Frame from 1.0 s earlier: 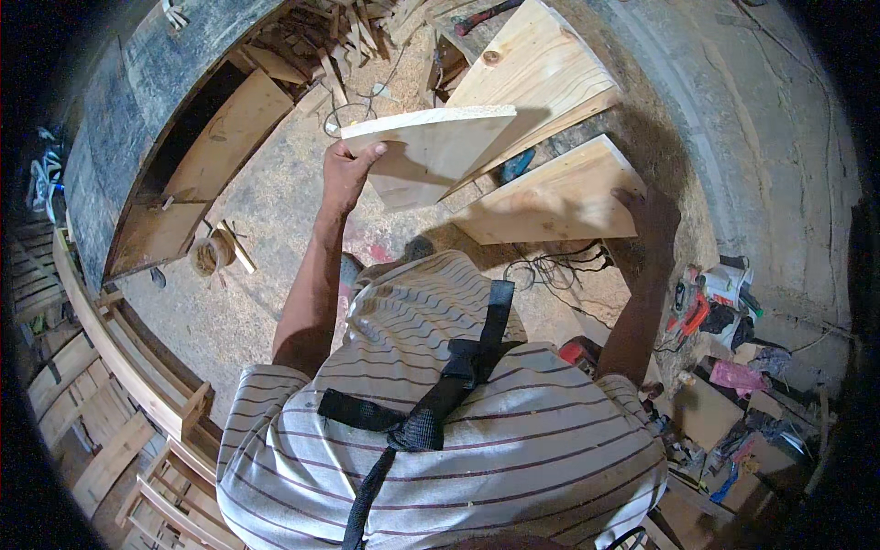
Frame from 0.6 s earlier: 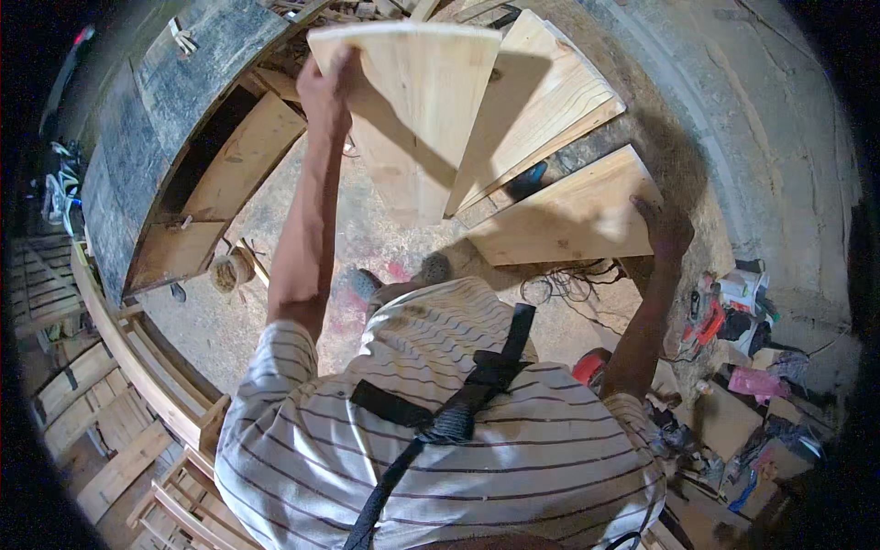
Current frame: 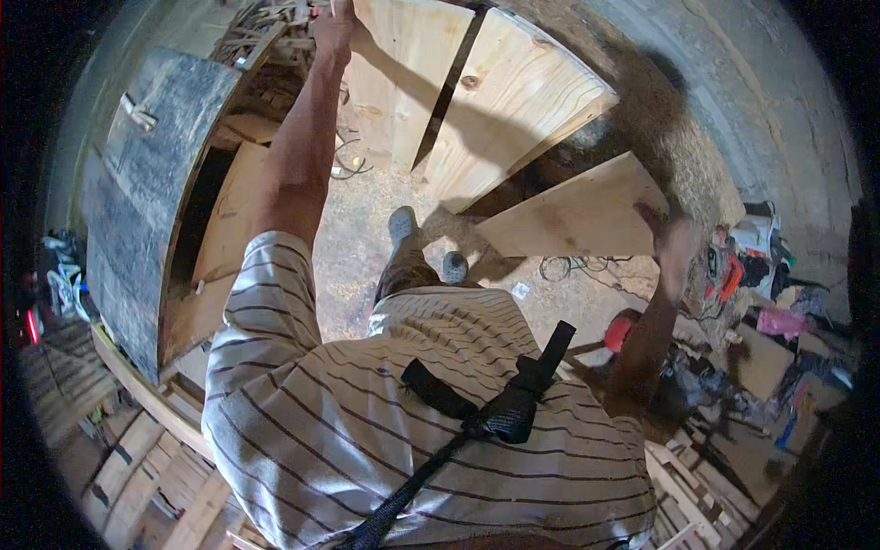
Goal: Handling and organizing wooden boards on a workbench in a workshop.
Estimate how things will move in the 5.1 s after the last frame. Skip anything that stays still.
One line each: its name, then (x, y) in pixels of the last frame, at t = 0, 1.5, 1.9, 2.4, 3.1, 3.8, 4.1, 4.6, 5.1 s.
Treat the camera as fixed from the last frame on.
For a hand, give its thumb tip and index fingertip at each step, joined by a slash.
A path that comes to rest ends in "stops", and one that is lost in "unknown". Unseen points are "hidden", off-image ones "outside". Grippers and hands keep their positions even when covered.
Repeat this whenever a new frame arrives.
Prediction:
pale wooden board: (399, 71) (456, 6) stops
pine board with dark knot: (512, 104) (479, 148) (431, 83) (429, 71) (427, 92) (341, 173) (302, 237) (283, 314) (265, 334)
narrower tan wooden board: (580, 216) (626, 174) (626, 174) (626, 174) (626, 174) (579, 217) (560, 246) (548, 292) (565, 254)
left hand: (341, 4)/(344, 14) (428, 133)/(432, 112) (391, 30)/(393, 18) (414, 10)/outside (389, 55)/(388, 46) (285, 167)/(276, 161) (263, 233)/(256, 226) (252, 329)/(243, 321) (229, 360)/(217, 348)
right hand: (640, 203)/(667, 191) (514, 189)/(526, 172) (475, 78)/(490, 69) (573, 74)/(582, 66) (602, 110)/(633, 86) (644, 177)/(666, 158) (633, 206)/(654, 194) (609, 286)/(628, 265) (641, 212)/(663, 200)

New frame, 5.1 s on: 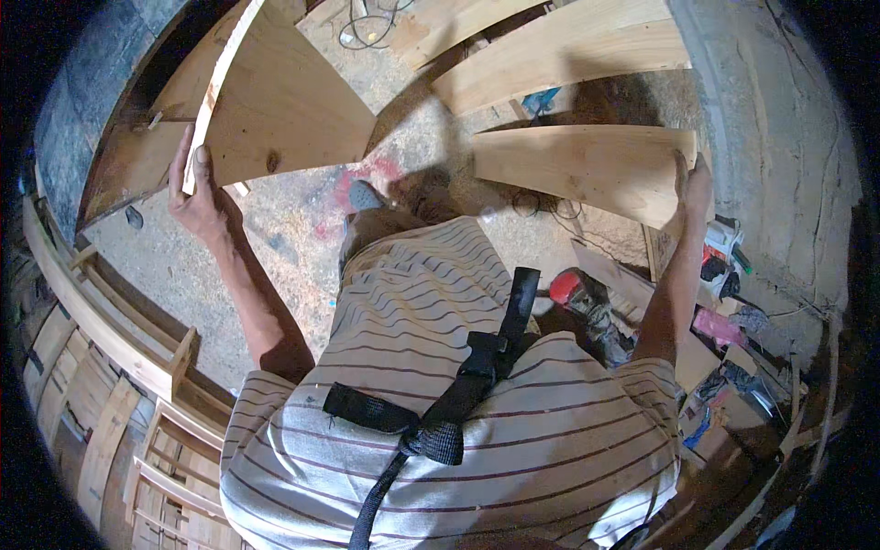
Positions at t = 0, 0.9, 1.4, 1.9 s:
pine board with dark knot: (282, 107) (353, 100) (363, 121) (318, 177)
wide light pine board: (564, 55) (564, 55) (532, 62) (550, 16)
narrower tan wooden board: (591, 166) (606, 139) stops
left hand: (201, 146)/(186, 131) (260, 156)/(242, 135) (307, 164)/(291, 153) (259, 206)/(254, 203)
right hand: (678, 150)/(690, 152) (662, 40)/(682, 29) (589, 31)/(601, 24) (692, 0)/outside

